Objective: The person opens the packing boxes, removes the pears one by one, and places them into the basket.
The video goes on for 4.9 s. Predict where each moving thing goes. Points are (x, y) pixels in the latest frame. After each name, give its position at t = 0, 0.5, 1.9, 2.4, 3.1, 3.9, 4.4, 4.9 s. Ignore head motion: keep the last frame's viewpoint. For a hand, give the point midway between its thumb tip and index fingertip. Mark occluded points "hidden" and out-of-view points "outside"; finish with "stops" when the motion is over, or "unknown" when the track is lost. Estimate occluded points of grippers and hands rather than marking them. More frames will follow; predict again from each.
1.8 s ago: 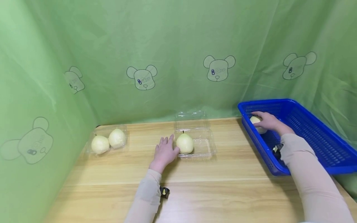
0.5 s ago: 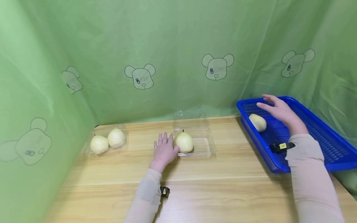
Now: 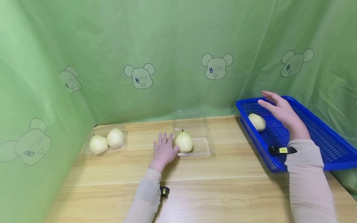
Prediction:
right hand: (269, 96) (262, 96) (206, 122) (194, 133) (190, 140) (190, 140) (192, 140) (194, 140)

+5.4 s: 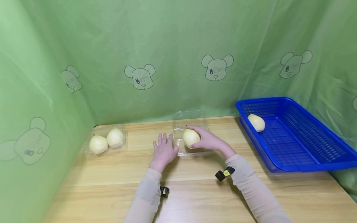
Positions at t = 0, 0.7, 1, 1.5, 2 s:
pale yellow pear: (192, 138) (197, 131) (201, 129) (208, 125) (221, 118)
right hand: (197, 136) (203, 130) (206, 128) (214, 123) (225, 118)

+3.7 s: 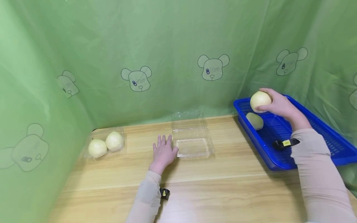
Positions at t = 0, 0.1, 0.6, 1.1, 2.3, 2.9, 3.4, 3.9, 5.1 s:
pale yellow pear: (261, 102) (262, 103) (267, 108) (271, 113) (271, 120) (272, 121) (273, 121) stops
right hand: (265, 98) (266, 99) (272, 104) (276, 110) (276, 117) (278, 116) (279, 114) (280, 112) (285, 100)

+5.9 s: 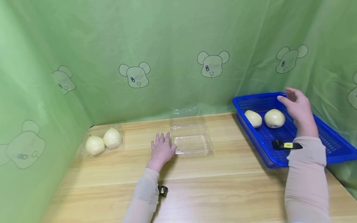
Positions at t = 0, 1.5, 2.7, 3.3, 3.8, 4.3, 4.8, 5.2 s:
open clear plastic clamshell box: (190, 135) (190, 135) (190, 136) (200, 137) (210, 138) (216, 136) stops
left hand: (181, 137) (180, 138) (182, 136) (192, 137) (202, 139) (208, 135) (203, 133) (189, 136)
right hand: (289, 91) (247, 110) (216, 143) (228, 146) (236, 148) (239, 145) (239, 142) (231, 142)

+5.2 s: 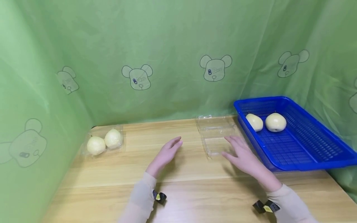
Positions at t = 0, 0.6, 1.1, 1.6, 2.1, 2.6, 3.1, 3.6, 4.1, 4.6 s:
clear plastic box with two pears: (105, 141) (105, 141) (105, 141) (105, 141) (105, 141) (105, 141) (105, 141) (111, 141) (122, 141) (133, 140)
left hand: (190, 138) (162, 137) (129, 130) (100, 134) (93, 139) (93, 141) (93, 141) (98, 139) (107, 137) (117, 135)
right hand: (232, 144) (204, 147) (179, 147) (157, 148) (144, 147) (139, 139) (137, 136) (145, 137) (156, 139) (167, 140)

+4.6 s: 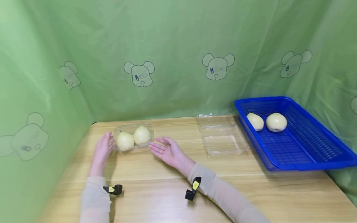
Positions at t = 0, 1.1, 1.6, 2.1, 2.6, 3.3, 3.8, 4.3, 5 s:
clear plastic box with two pears: (134, 137) (155, 137) (163, 139) stops
left hand: (118, 132) (142, 133) (150, 134) (153, 135) (152, 135) (149, 133) (150, 129) (158, 129) (179, 135)
right hand: (168, 137) (190, 140) (198, 142) (200, 144) (202, 143) (194, 143) (180, 148) (180, 136) (192, 125)

